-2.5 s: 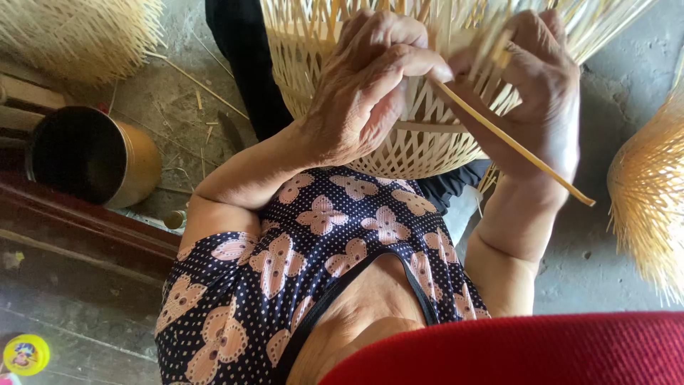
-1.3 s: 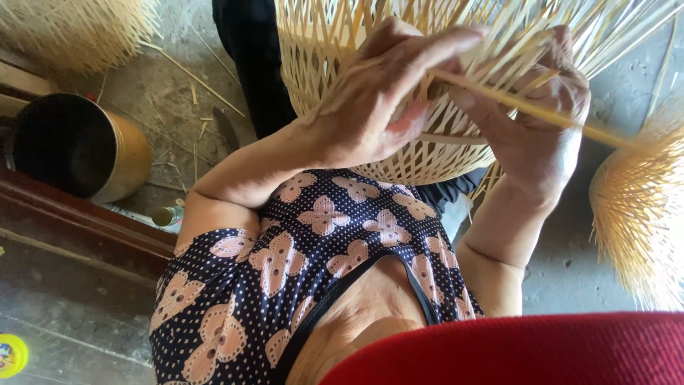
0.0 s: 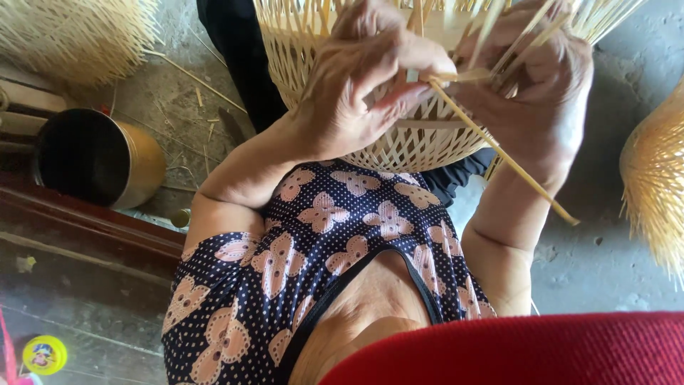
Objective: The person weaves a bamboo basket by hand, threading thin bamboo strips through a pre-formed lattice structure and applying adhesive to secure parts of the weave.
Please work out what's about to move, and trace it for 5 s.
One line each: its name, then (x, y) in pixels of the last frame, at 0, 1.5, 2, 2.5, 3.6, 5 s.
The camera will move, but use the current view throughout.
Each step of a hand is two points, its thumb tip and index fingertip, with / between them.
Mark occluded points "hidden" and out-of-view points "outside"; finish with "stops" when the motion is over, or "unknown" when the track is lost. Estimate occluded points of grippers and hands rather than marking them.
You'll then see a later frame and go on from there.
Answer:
thin bamboo weaving strip: (500, 152) (541, 102) (522, 115) (525, 115) (545, 102) (514, 134)
left hand: (444, 79)/(446, 43) (467, 97)/(469, 66) (462, 83)/(480, 66) (464, 116)/(476, 57) (464, 83)/(467, 62) (435, 107)/(421, 68)
right hand: (445, 77)/(481, 56) (501, 97)/(516, 81) (470, 88)/(508, 72) (485, 68)/(504, 42) (446, 82)/(471, 51) (444, 77)/(468, 53)

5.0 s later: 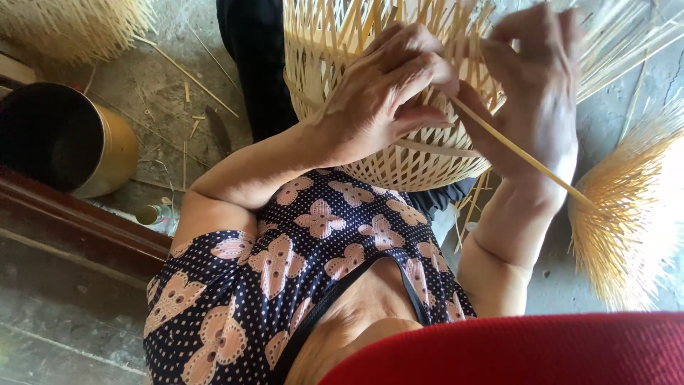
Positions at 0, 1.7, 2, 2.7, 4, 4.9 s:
open-lattice bamboo basket: (427, 86) (430, 97) (426, 101) (416, 102) (430, 82) (450, 85)
thin bamboo weaving strip: (518, 152) (470, 102) (465, 102) (462, 100) (478, 99) (535, 111)
left hand: (446, 122)/(442, 83) (443, 105)/(434, 55) (424, 71)/(428, 40) unknown
right hand: (458, 95)/(482, 76) (510, 102)/(532, 119) (507, 106)/(530, 118) (501, 105)/(525, 117) (493, 97)/(516, 119) (605, 134)/(598, 118)

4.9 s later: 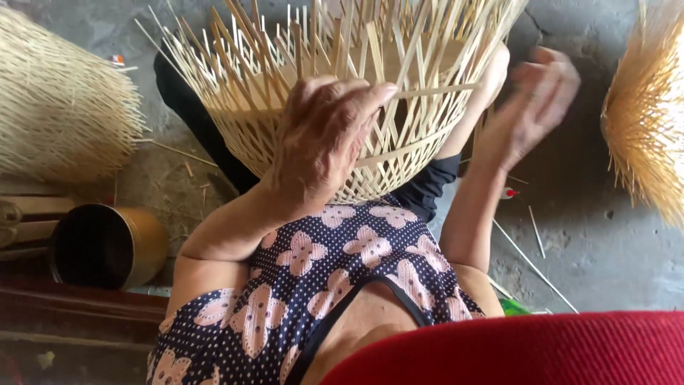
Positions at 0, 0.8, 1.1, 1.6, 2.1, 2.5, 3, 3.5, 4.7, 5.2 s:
open-lattice bamboo basket: (342, 102) (348, 110) (330, 109) (355, 102) (345, 99) (337, 101) stops
thin bamboo weaving strip: (427, 92) (364, 141) (325, 118) (374, 102) (376, 83) (374, 84) (354, 106) (367, 89) (393, 124) (390, 156)
left hand: (383, 113)/(385, 88) (205, 124)/(180, 87) (195, 103)/(183, 81) (338, 138)/(305, 101) (336, 108)/(325, 83) (340, 100)/(331, 85) (338, 101)/(324, 94) (341, 100)/(331, 86) (360, 103)/(353, 104) (370, 113)/(355, 99)
right hand: (543, 72)/(537, 57) (500, 84)/(507, 41) (486, 83)/(486, 41) (509, 100)/(523, 63) (386, 99)/(407, 63) (383, 107)/(392, 88) (373, 113)/(383, 78) (363, 91)/(378, 84) (371, 91)/(374, 74) (381, 84)/(386, 59)

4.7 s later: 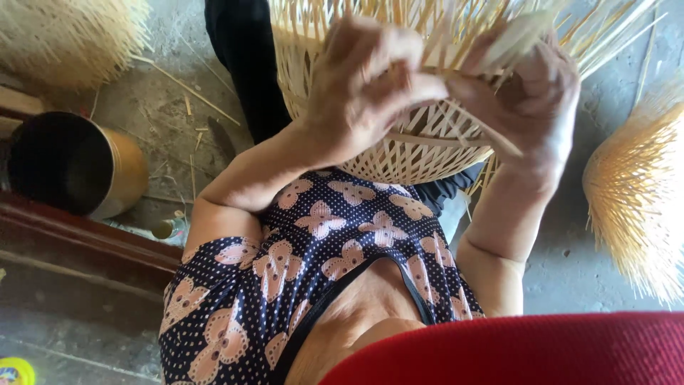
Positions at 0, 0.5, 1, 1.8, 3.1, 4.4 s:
thin bamboo weaving strip: (476, 121) (461, 154) (462, 89) (508, 104) (467, 78) (461, 90)
left hand: (443, 89)/(443, 87) (452, 102)/(449, 83) (460, 86)/(468, 50) (456, 83)/(472, 74) (450, 76)/(479, 46) (453, 98)/(462, 64)
right hand: (457, 79)/(471, 62) (474, 75)/(495, 49) (466, 97)/(487, 86) (497, 71)/(536, 50) (475, 135)/(516, 99) (480, 74)/(484, 47)

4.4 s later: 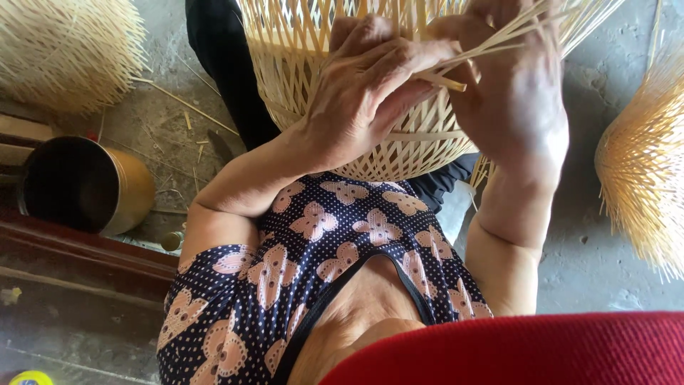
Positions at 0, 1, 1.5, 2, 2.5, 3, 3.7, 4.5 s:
open-lattice bamboo basket: (395, 75) (389, 74) (389, 75) (388, 74) (389, 72) (384, 75) (389, 81) (382, 83)
thin bamboo weaving strip: (438, 80) (435, 80) (438, 83) (422, 100) (415, 67) (430, 69) (438, 64) (431, 64)
left hand: (433, 89)/(435, 53) (414, 84)/(410, 45) (399, 87)/(384, 63) (400, 83)/(375, 61) (395, 69)/(385, 53) (398, 63)/(385, 55) (409, 46)/(398, 33) unknown
right hand: (459, 63)/(459, 35) (421, 66)/(445, 44) (413, 74)/(432, 52) (398, 74)/(417, 47) (398, 78)/(406, 63) (463, 53)/(470, 62) (456, 62)/(483, 68) (453, 63)/(477, 70)

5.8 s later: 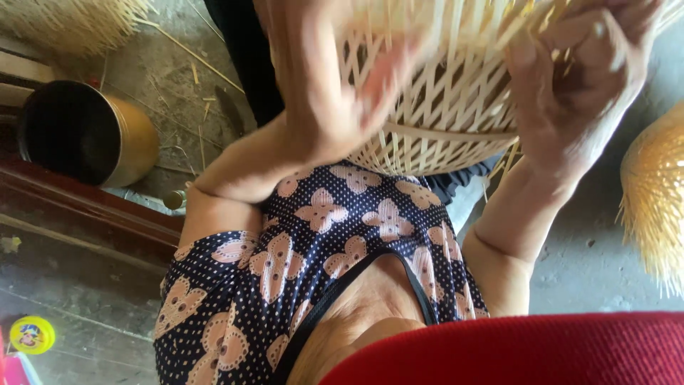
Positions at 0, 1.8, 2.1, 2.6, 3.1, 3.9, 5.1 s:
open-lattice bamboo basket: (427, 64) (416, 69) (420, 67) (422, 68) (419, 70) (442, 65) (448, 65)
thin bamboo weaving strip: (470, 41) (480, 60) (488, 60) (485, 58) (480, 58) (504, 67) (505, 76)
left hand: (426, 51)/outside (440, 16)/outside (450, 4)/outside (474, 8)/outside (483, 28)/outside (472, 111)/(514, 57) (450, 102)/(475, 64)
right hand: (519, 41)/(543, 64) (516, 61)/(542, 65) (509, 64)/(535, 70) (501, 63)/(529, 67) (490, 67)/(526, 72) (529, 60)/(554, 79) (514, 109)/(614, 59)

